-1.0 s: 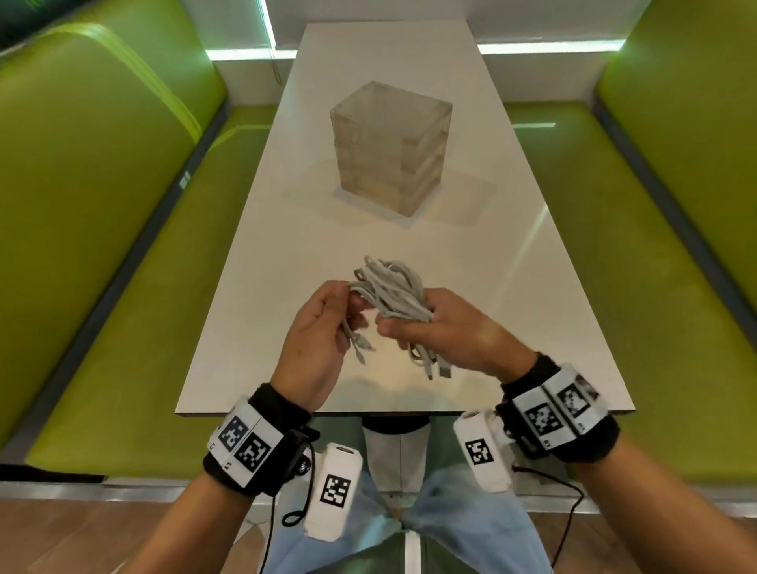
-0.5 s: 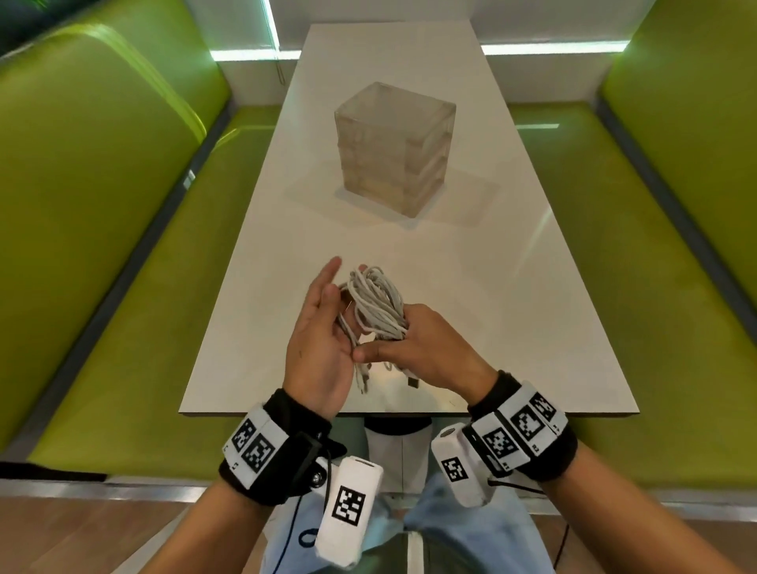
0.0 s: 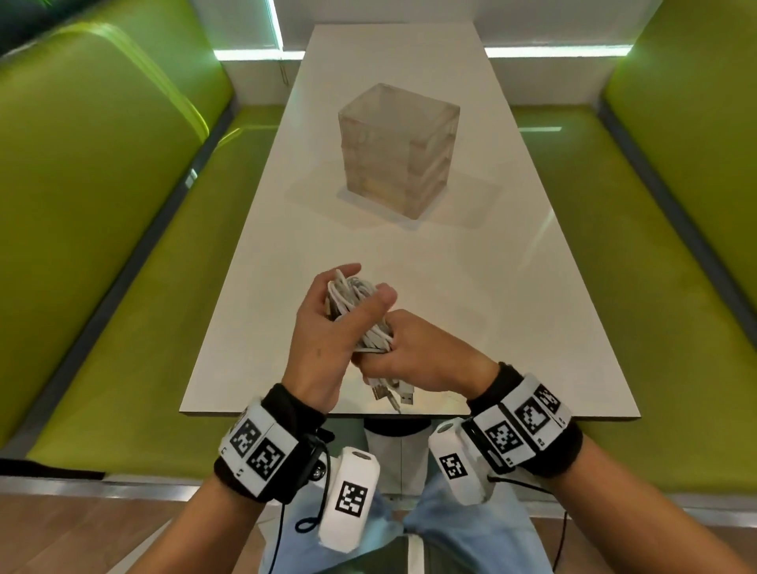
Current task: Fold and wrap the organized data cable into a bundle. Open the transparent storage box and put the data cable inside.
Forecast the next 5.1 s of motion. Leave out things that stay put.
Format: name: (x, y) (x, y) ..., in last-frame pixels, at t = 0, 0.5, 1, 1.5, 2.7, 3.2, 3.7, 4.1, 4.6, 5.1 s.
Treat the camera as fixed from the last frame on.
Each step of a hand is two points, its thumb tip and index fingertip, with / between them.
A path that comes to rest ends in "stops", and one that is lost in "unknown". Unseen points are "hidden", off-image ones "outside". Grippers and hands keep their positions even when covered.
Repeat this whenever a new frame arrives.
white data cable bundle: (367, 325) (374, 341) (354, 324) (313, 304) (337, 312) (333, 311) (340, 305) (336, 308) (381, 306) (407, 343)
transparent storage box: (399, 150) (399, 150) (399, 150) (399, 150) (407, 240) (410, 243) (410, 239) stops
clear drawer with yellow handle: hidden hidden hidden hidden (409, 309) (408, 318) (403, 341) (401, 366) stops
left hand: (389, 294)/(364, 265) (381, 292)/(365, 294) (359, 262)/(347, 277) (326, 262)/(311, 263) (373, 274)/(378, 251) (375, 281)/(377, 251) (375, 274)/(376, 254) (369, 274)/(371, 246) (384, 260)/(370, 222) (375, 246)/(344, 203)
right hand: (361, 360)/(359, 356) (364, 378)/(366, 377) (331, 318)/(338, 352) (400, 205)/(400, 180) (426, 264)/(421, 222) (422, 355)/(408, 313) (410, 390)/(398, 372) (410, 414)/(396, 383) (367, 336)/(392, 252) (422, 356)/(412, 331)

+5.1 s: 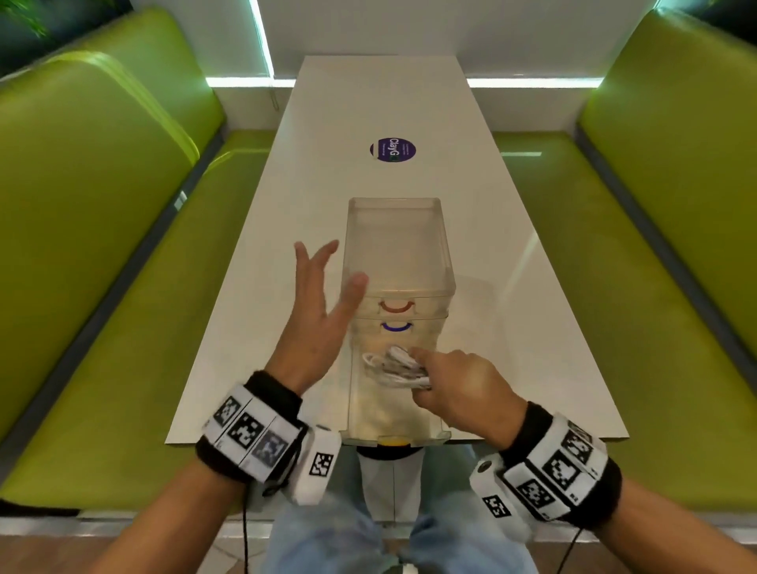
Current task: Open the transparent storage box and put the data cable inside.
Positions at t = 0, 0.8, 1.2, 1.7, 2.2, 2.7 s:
white data cable bundle: (399, 369) (386, 374) (391, 370) (392, 375) (381, 355) (381, 355)
clear drawer with yellow handle: (396, 396) (396, 396) (396, 396) (394, 390) (389, 364) (389, 356)
left hand: (366, 276)/(335, 232) (377, 303)/(382, 259) (371, 302)/(382, 261) stops
right hand: (413, 382)/(403, 356) (370, 407)/(401, 349) (345, 447)/(370, 364) (407, 433)/(382, 409) (402, 403)/(387, 374) (396, 404)/(391, 397)

